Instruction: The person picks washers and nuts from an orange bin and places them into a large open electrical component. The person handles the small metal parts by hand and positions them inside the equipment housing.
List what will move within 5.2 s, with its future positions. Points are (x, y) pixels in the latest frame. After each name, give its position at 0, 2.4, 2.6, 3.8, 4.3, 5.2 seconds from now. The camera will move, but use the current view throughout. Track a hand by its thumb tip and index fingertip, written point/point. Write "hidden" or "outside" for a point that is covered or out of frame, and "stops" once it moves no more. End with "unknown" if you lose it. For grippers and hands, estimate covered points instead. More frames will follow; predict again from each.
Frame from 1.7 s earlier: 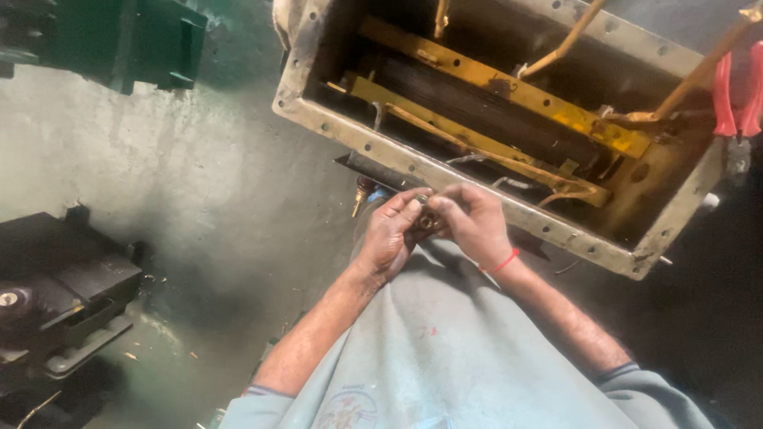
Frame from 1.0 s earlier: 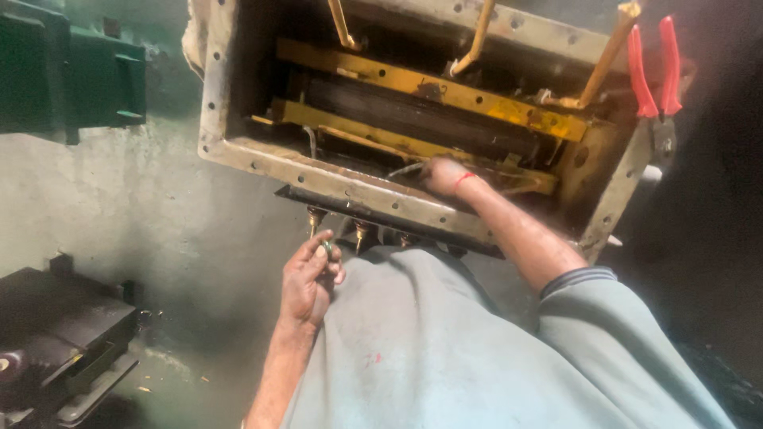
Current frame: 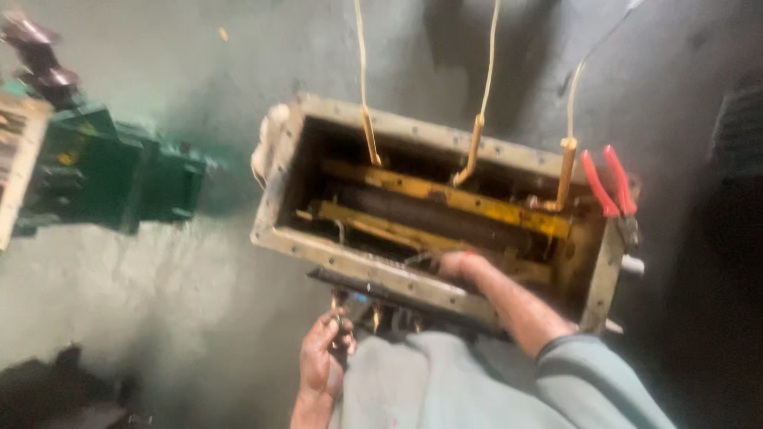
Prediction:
handful of metal nuts and washers: (340, 323) hidden (350, 307) (351, 319) (349, 316) (351, 312)

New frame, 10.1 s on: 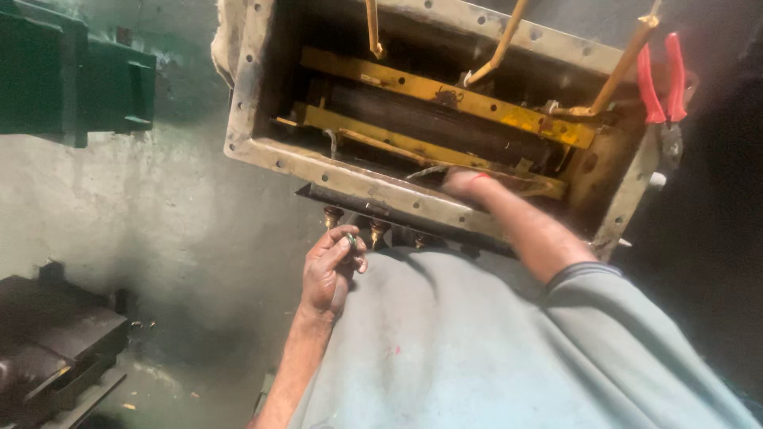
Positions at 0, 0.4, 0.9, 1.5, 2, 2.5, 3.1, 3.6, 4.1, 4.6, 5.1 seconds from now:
handful of metal nuts and washers: (353, 242) (358, 246) (354, 241) (358, 241) (362, 237) (350, 244) (363, 224) (358, 237) (268, 247) (260, 241) (283, 277)
left hand: (346, 243)/(355, 234) (349, 244)/(358, 235) (348, 239)/(357, 229) (350, 240)/(359, 230) (354, 234)/(365, 225) (342, 238)/(351, 228) (357, 225)/(365, 214) (360, 236)/(361, 224) (273, 233)/(278, 226) (263, 231)/(267, 223) (282, 263)/(282, 254)
right hand: (442, 194)/(447, 193) (443, 194)/(449, 192) (443, 190)/(445, 190) (445, 192)/(447, 193) (442, 192)/(447, 195) (452, 193)/(453, 196) (440, 175)/(444, 174) (381, 217)/(379, 218) (418, 169)/(415, 166) (412, 174)/(408, 177) (403, 181)/(398, 183)

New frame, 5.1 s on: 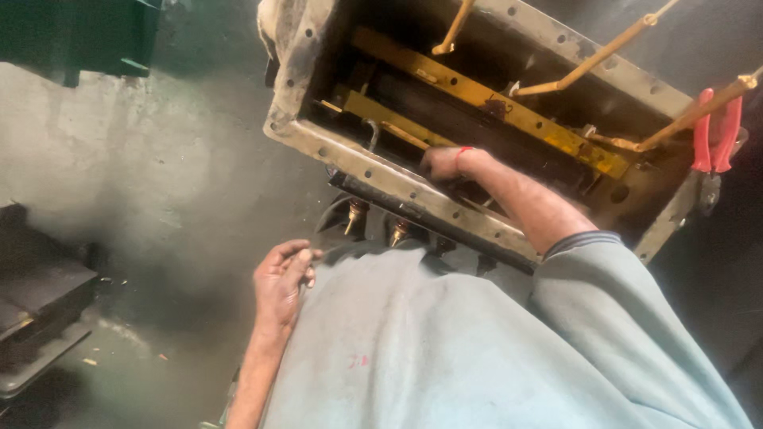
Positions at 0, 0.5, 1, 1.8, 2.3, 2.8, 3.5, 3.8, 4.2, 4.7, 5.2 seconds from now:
handful of metal nuts and washers: (306, 268) (308, 261) (319, 251) (326, 255) (325, 258) (324, 264) (325, 263) (324, 261) (323, 261) (326, 255) (329, 247)
left hand: (308, 255)/(307, 244) (309, 249)/(306, 240) (319, 238)/(317, 229) (326, 243)/(324, 234) (325, 246)/(323, 238) (325, 251)/(324, 242) (326, 251)/(324, 241) (324, 250)/(322, 240) (324, 246)/(322, 238) (327, 244)/(326, 234) (327, 235)/(327, 226)
right hand: (431, 181)/(423, 181) (434, 162)/(423, 157) (426, 176)/(419, 167) (427, 182)/(422, 177) (428, 180)/(422, 174) (429, 182)/(423, 175) (428, 179)/(421, 172) (422, 173)/(424, 171) (428, 177)/(419, 167) (427, 176)/(421, 172) (424, 174)/(414, 163)

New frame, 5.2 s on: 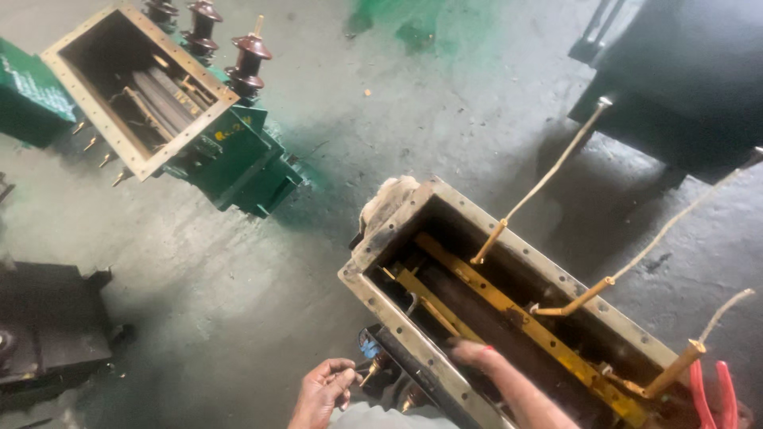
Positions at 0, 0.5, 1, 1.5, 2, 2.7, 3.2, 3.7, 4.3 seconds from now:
handful of metal nuts and washers: (347, 385) (354, 383) (361, 378) (359, 376) (365, 370) (363, 365) stops
left hand: (350, 372)/(352, 365) (354, 372)/(357, 365) (363, 367)/(364, 363) (361, 365)/(363, 362) (370, 359)/(372, 355) (366, 358)/(367, 352) stops

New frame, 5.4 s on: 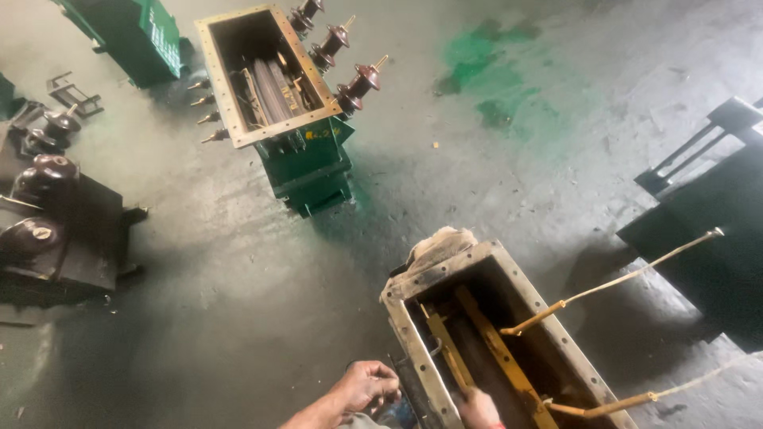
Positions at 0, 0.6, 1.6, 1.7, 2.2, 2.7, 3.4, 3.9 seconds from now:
handful of metal nuts and washers: (386, 391) (408, 394) (391, 392) (391, 392) (390, 383) (385, 380) stops
left hand: (397, 384)/(397, 382) (418, 385)/(422, 395) (403, 378)/(404, 383) (403, 378)/(404, 384) (401, 371)/(402, 377) (397, 369)/(398, 372) stops
right hand: (454, 394)/(455, 387) (440, 388)/(438, 379) (425, 375)/(418, 377) (422, 375)/(413, 380) (441, 382)/(433, 376) (437, 370)/(437, 359) (431, 369)/(427, 365) (429, 366)/(427, 365)

